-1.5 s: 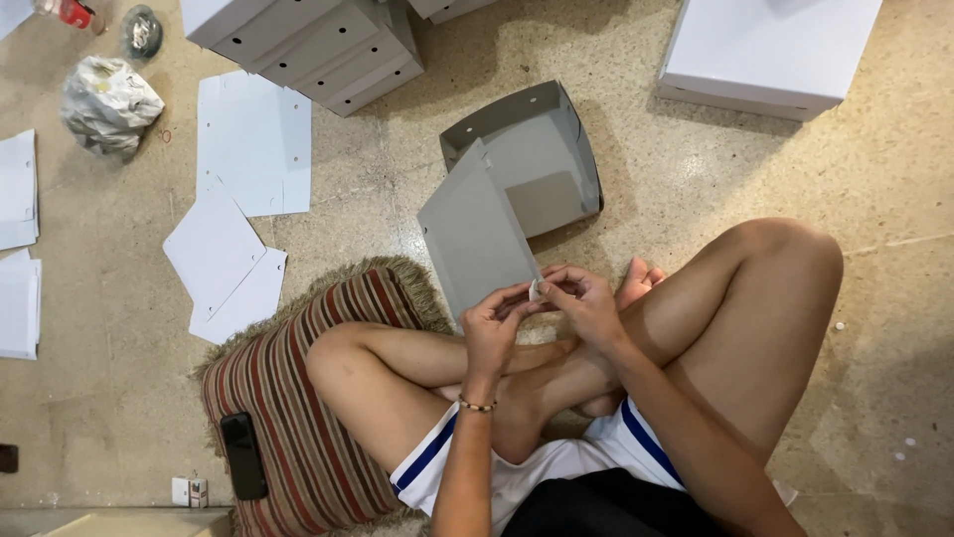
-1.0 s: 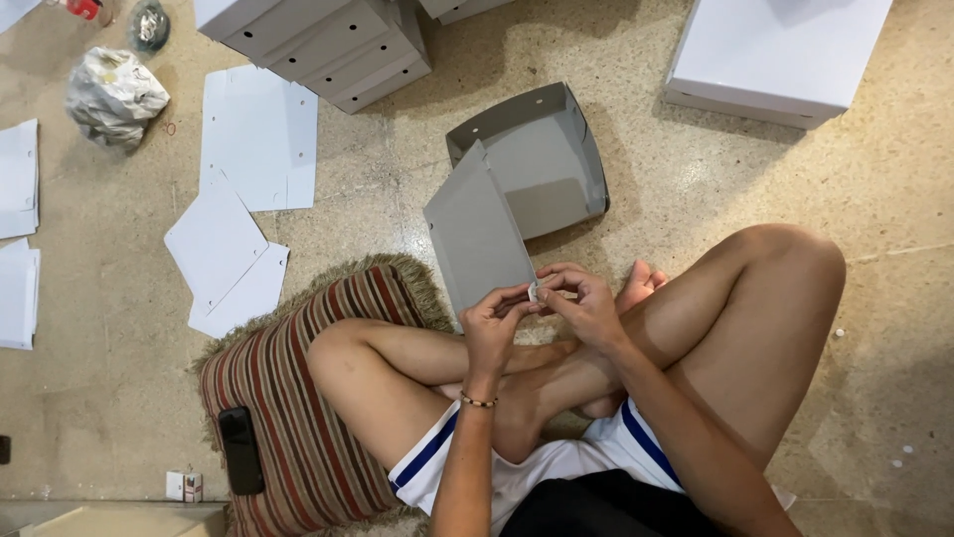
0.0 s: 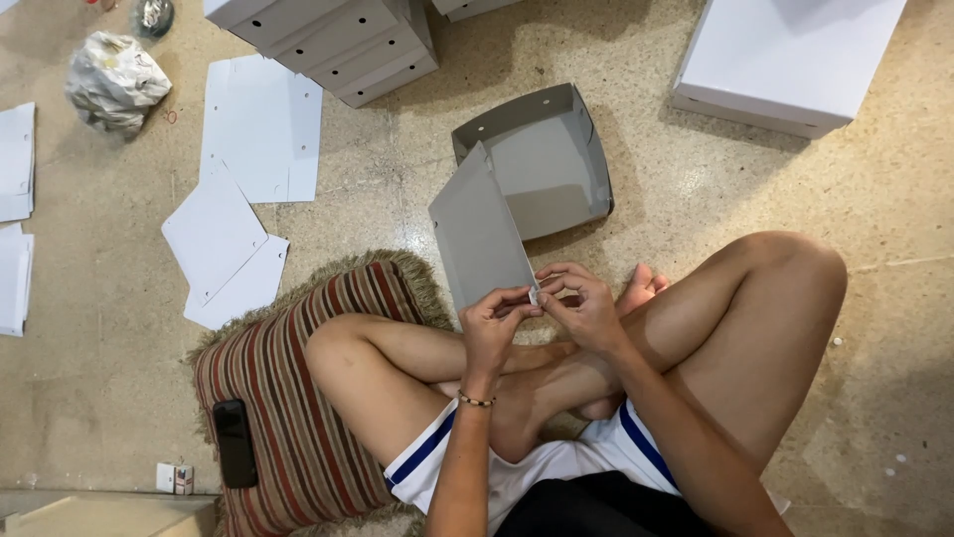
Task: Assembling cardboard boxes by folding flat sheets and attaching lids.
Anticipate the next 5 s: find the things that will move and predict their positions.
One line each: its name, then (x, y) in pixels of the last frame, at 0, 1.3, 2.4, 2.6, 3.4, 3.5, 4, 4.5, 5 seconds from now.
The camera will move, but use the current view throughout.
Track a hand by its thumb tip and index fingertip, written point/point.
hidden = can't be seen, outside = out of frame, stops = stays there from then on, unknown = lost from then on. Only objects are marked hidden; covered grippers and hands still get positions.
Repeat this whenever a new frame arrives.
cardboard box lid, white outside and grey inside: (480, 242) (506, 278) (495, 281) (492, 282) (491, 284) (491, 285) (492, 285) (484, 230) (448, 256)
left hand: (539, 308)/(529, 290) (560, 366)/(551, 354) (549, 245)/(540, 239) (544, 246)/(541, 240) (541, 251)/(537, 244) (541, 251)/(537, 244) (545, 254)/(543, 245) (561, 247)/(553, 249) (506, 294)/(516, 306)
right hand: (539, 295)/(538, 293) (554, 253)/(563, 233) (558, 244)/(560, 242) (553, 246)/(555, 244) (550, 248)/(550, 243) (549, 247)/(549, 242) (556, 255)/(548, 244) (519, 307)/(534, 248) (564, 278)/(603, 217)

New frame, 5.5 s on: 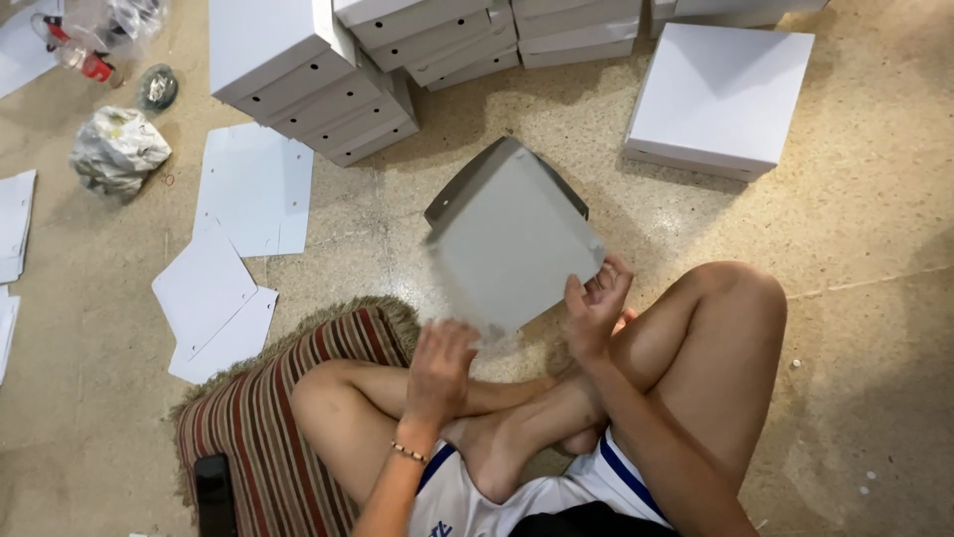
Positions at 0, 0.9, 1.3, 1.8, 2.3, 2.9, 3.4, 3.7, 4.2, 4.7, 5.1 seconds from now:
cardboard box lid, white outside and grey inside: (514, 243) (472, 295) (478, 295) (471, 250) (506, 214) (505, 223) (500, 225) (501, 227) (488, 233) (486, 238) (500, 255)
left hand: (481, 346)/(473, 330) (514, 305)/(507, 278) (530, 323)/(521, 298) (517, 296)/(531, 282) (524, 287)/(523, 270) (525, 291)/(519, 275) (529, 298)/(523, 279) (531, 299)/(525, 284) (527, 308)/(519, 295) (525, 320)/(511, 294) (522, 338)/(517, 321)
right hand: (565, 279)/(603, 257) (543, 279)/(532, 274) (546, 290)/(540, 289) (553, 291)/(546, 285) (546, 282)/(544, 281) (534, 287)/(536, 285) (532, 295)/(537, 290) (532, 298)/(536, 297) (529, 299)/(530, 305) (519, 307)/(526, 296) (530, 287)/(540, 263)

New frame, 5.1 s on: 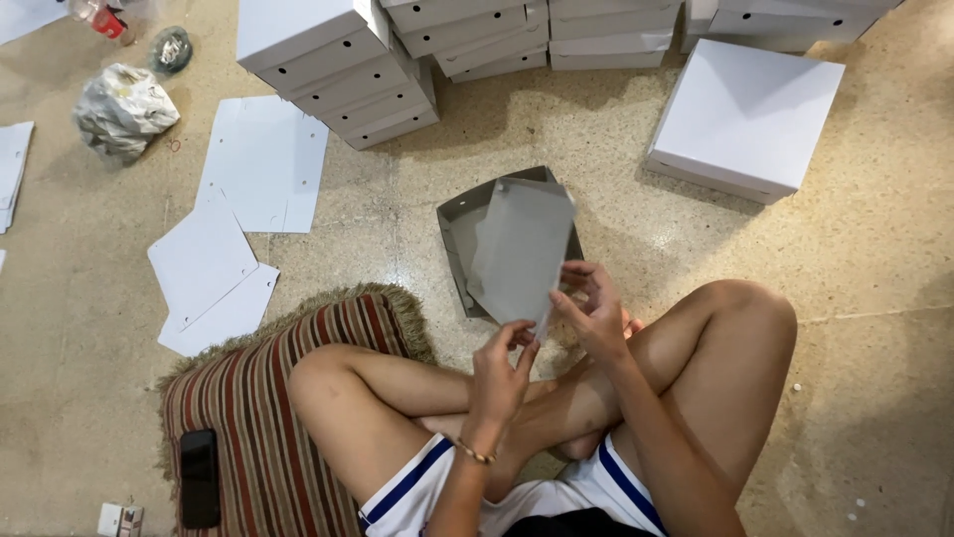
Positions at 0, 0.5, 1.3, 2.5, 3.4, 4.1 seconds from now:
cardboard box lid, white outside and grey inside: (523, 257) (524, 262) (533, 269) (498, 280) (493, 271) (481, 284)
left hand: (538, 342)/(534, 324) (544, 362)/(542, 343) (567, 267)/(564, 252) (558, 287)/(556, 277) (546, 288)/(542, 286) (524, 376)/(492, 360)
right hand: (550, 291)/(561, 268) (563, 290)/(580, 264) (575, 293)/(581, 277) (566, 285)/(566, 279) (559, 297)/(550, 280) (563, 385)/(574, 329)

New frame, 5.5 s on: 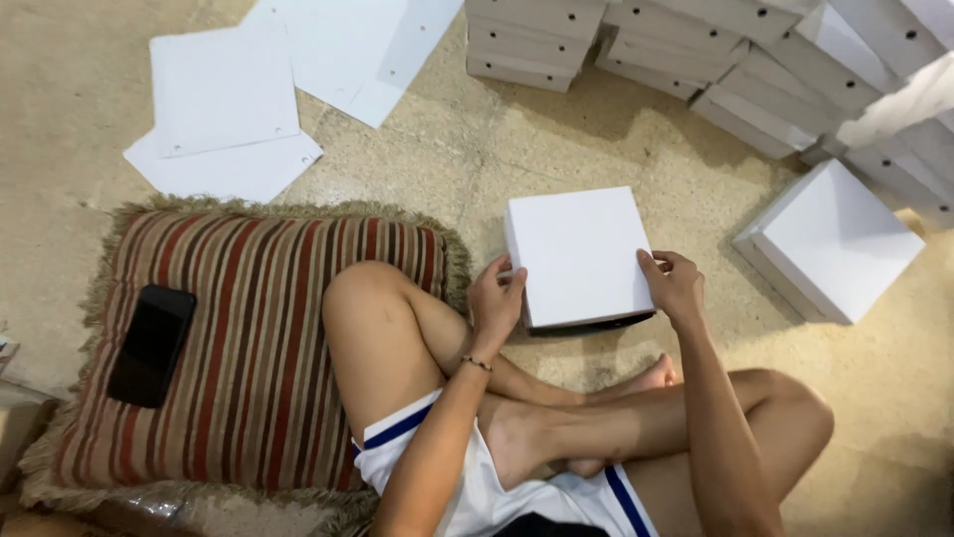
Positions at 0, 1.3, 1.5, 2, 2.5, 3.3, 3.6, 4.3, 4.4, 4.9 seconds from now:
cardboard box lid, white outside and grey inside: (580, 257) (615, 241) (616, 241) (614, 237) (615, 238) (621, 238) (629, 244) (622, 241) stops
left hand: (523, 270)/(505, 258) (544, 262)/(529, 274) (545, 261)/(531, 276) (544, 259)/(535, 269) (542, 262)/(532, 271) (564, 280)/(532, 253) (553, 298)/(575, 241) (576, 291)/(534, 250) (558, 272)/(534, 274) (556, 272)/(536, 279)
right hand: (642, 256)/(654, 261) (661, 305)/(659, 306) (660, 306)/(661, 308) (660, 307)/(662, 306) (665, 308)/(664, 306) (669, 306)/(669, 305) (672, 310)/(682, 295) (669, 307)/(674, 297) (667, 302)/(670, 298) (666, 299)/(668, 298)

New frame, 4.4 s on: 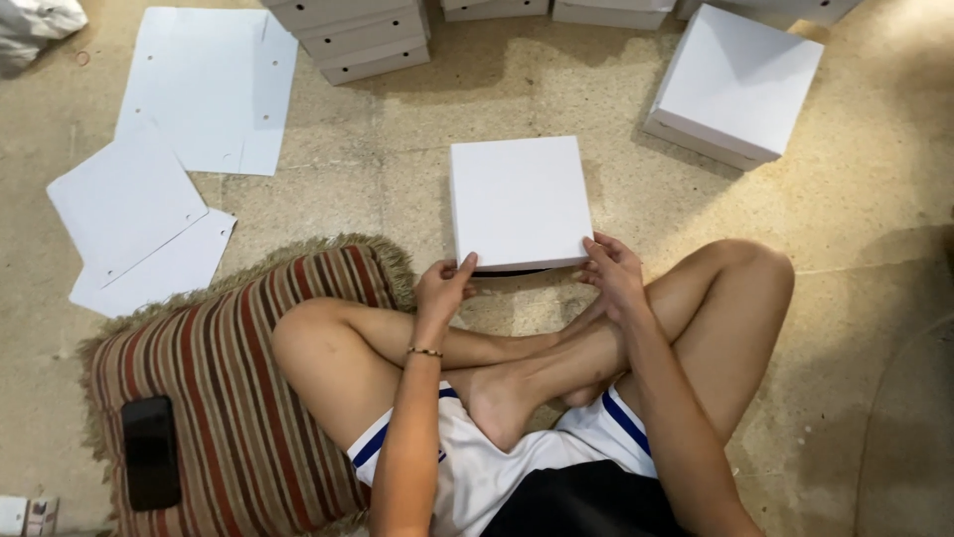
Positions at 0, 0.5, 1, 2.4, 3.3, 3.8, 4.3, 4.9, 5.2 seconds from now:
cardboard box lid, white outside and grey inside: (520, 203) (516, 202) (517, 200) (514, 196) (517, 194) (527, 192) (534, 201) (551, 252) (549, 245)
cardboard box base with holes, grey inside: (519, 212) (519, 212) (519, 212) (519, 212) (519, 212) (519, 212) (526, 210) (528, 261) (526, 255)
left hand: (473, 255)/(459, 265) (469, 255)/(459, 269) (465, 252)/(460, 260) (459, 247)/(459, 256) (462, 250)/(459, 254) (488, 265)/(471, 261) (468, 266)/(466, 251) (478, 230)/(481, 221) (478, 228)/(483, 223)
right hand: (585, 242)/(592, 236) (583, 239)/(590, 237) (583, 242)/(590, 240) (584, 237)/(583, 241) (593, 233)/(592, 236) (563, 239)/(597, 206) (482, 253)/(470, 228) (490, 224)/(504, 212) (501, 219)/(505, 207)

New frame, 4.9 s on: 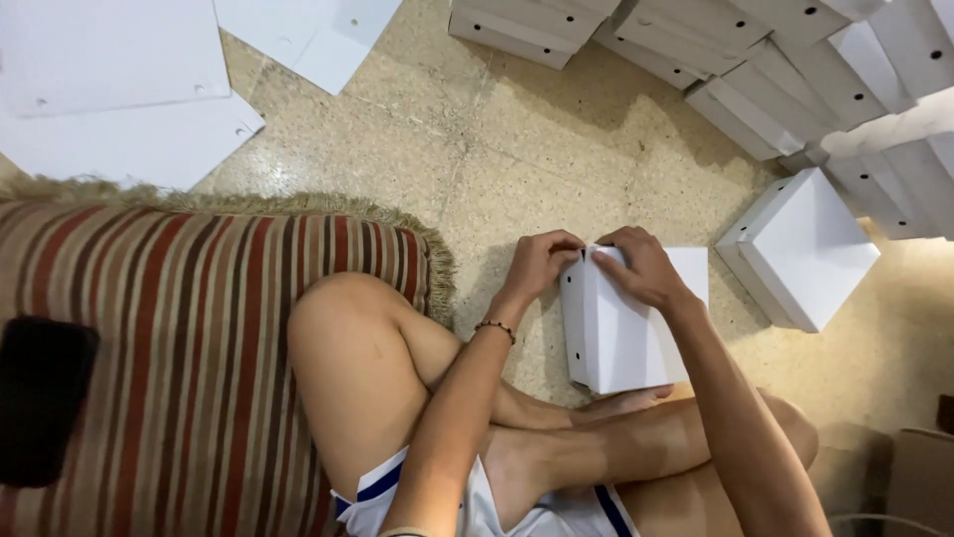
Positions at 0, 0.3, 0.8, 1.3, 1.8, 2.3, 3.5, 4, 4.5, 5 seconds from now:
cardboard box lid, white outside and grey inside: (645, 316) (649, 310) (648, 303) (655, 290) (671, 283) (667, 268) (715, 295) (735, 262) (790, 404) (874, 264)
cardboard box base with holes, grey inside: (629, 319) (629, 310) (629, 303) (641, 290) (669, 286) (677, 276) (744, 313) (806, 284) (924, 399) (894, 278)
left hand: (576, 255)/(583, 247) (578, 254)/(587, 252) (582, 254)/(587, 248) (583, 229)/(582, 232) (628, 241)/(619, 219) (633, 235)/(622, 217) (723, 293)/(682, 242) (718, 318)/(642, 226) (746, 403)/(825, 295) (693, 312)/(653, 195)
right hand: (593, 256)/(601, 246) (603, 255)/(605, 242) (593, 256)/(595, 242) (604, 243)/(616, 223) (719, 237)/(708, 249) (724, 272)/(701, 290) (767, 343)/(781, 301) (761, 348)/(831, 313) (793, 440)/(880, 408) (904, 352)/(903, 336)

